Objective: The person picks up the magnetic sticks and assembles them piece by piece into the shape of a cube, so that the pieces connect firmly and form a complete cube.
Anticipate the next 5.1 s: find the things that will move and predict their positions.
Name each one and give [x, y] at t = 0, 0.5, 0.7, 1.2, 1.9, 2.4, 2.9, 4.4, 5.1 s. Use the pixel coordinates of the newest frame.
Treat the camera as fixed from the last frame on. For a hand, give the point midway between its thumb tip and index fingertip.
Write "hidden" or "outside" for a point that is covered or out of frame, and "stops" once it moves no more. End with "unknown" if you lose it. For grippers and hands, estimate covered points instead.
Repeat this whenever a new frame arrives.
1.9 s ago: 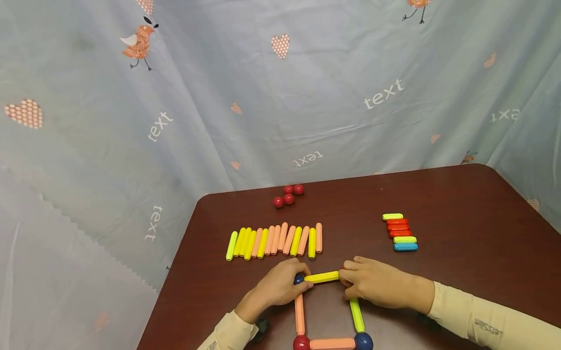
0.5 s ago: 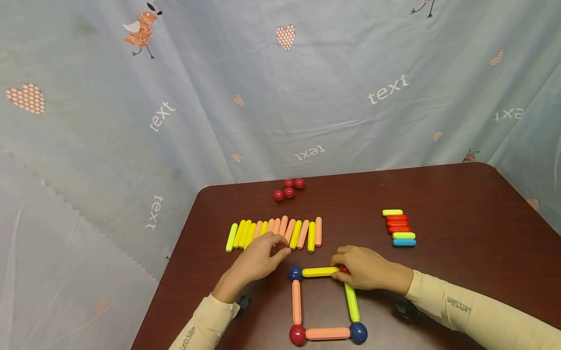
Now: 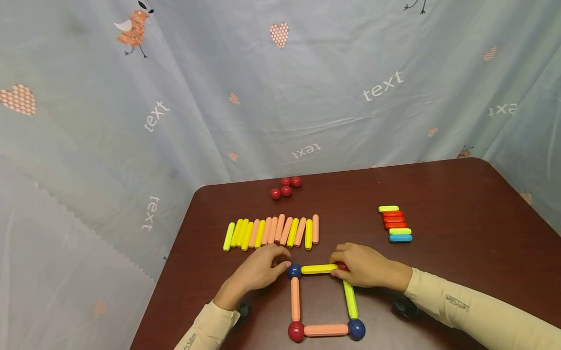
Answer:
long peach magnetic stick: [316, 228] [316, 228] [316, 228] [317, 235] [316, 279] [311, 282] [312, 280] [320, 283] [319, 282]
short blue magnetic stick: [400, 238] [400, 238] [400, 238] [400, 238] [400, 238] [400, 238] [400, 238] [395, 237] [347, 285]
left hand: [278, 260] [279, 261] [286, 266] [288, 265] [289, 265] [290, 266] [296, 275] stops
right hand: [319, 270] [319, 270] [314, 257] [305, 233] [301, 278] [298, 279] [299, 274] [383, 240] [335, 284]

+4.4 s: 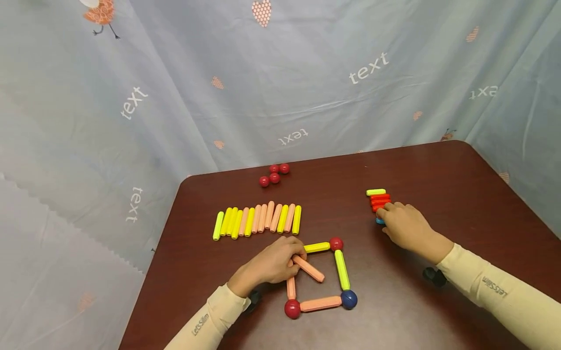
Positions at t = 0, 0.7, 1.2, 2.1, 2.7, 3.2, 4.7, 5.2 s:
short blue magnetic stick: [381, 221] [335, 269] [328, 281] [331, 287] stops
long lime-green magnetic stick: [218, 226] [218, 226] [218, 226] [218, 226] [218, 226] [218, 226] [211, 209] [273, 233]
left hand: [289, 262] [289, 262] [288, 262] [289, 263] [290, 262] [290, 260] [204, 212] [263, 236]
right hand: [370, 225] [324, 269] [314, 281] [312, 282] [318, 250] stops

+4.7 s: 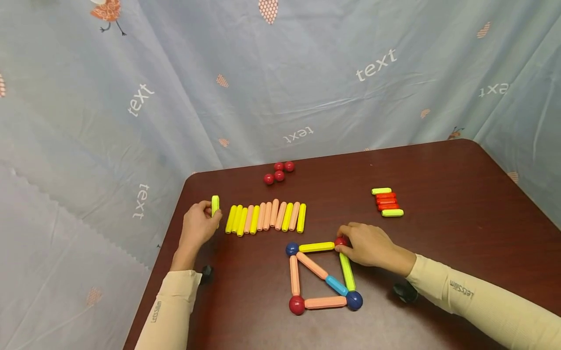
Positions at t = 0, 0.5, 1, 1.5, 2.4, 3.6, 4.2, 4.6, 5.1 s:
long lime-green magnetic stick: [216, 206] [278, 232] [286, 237] [290, 238] [290, 241] [285, 243] stops
red magnetic ball: [280, 176] [280, 176] [280, 176] [280, 176] [280, 176] [280, 176] [279, 176] [281, 179] [281, 192]
left hand: [209, 210] [268, 234] [277, 238] [281, 237] [282, 250] [277, 254] stops
right hand: [325, 244] [325, 245] [325, 246] [325, 246] [324, 245] [280, 185] [269, 183] [271, 185] [267, 195]

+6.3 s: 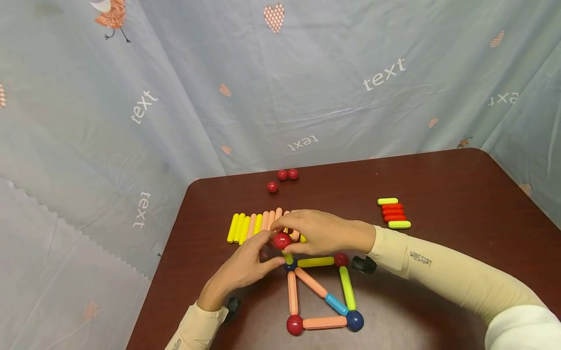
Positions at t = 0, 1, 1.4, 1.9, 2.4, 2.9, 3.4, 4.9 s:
long yellow magnetic stick: [303, 236] [303, 236] [303, 236] [303, 236] [304, 233] [318, 239] [319, 236] [305, 240]
right hand: [268, 241] [267, 237] [270, 239] [292, 234] [298, 234] [305, 238] [305, 236] [288, 240]

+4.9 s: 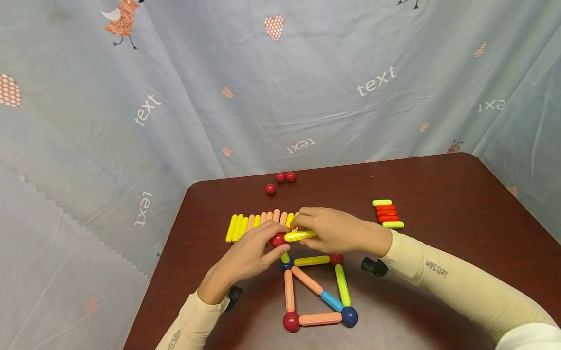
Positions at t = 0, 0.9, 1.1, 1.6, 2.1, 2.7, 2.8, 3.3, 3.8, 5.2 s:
red magnetic ball: [290, 177] [290, 177] [290, 177] [290, 177] [290, 177] [291, 175] [291, 176] [295, 187] [306, 196] [336, 231]
right hand: [285, 237] [291, 231] [295, 207] [293, 187] [282, 184] [278, 184] [278, 185] [281, 189] [292, 201] [318, 236]

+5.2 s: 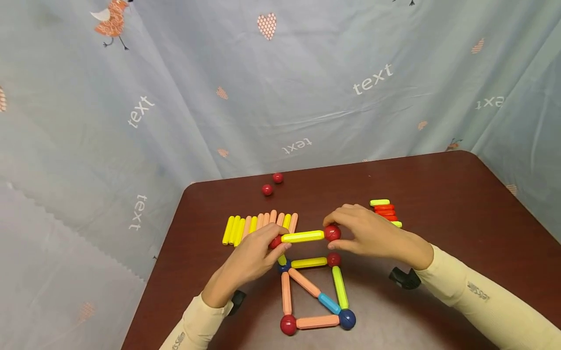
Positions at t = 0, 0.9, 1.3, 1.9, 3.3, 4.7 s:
long peach magnetic stick: [293, 225] [293, 225] [291, 227] [303, 240] [332, 250] [333, 250]
right hand: [315, 238] [306, 228] [285, 232] [291, 235] [321, 250] [330, 239]

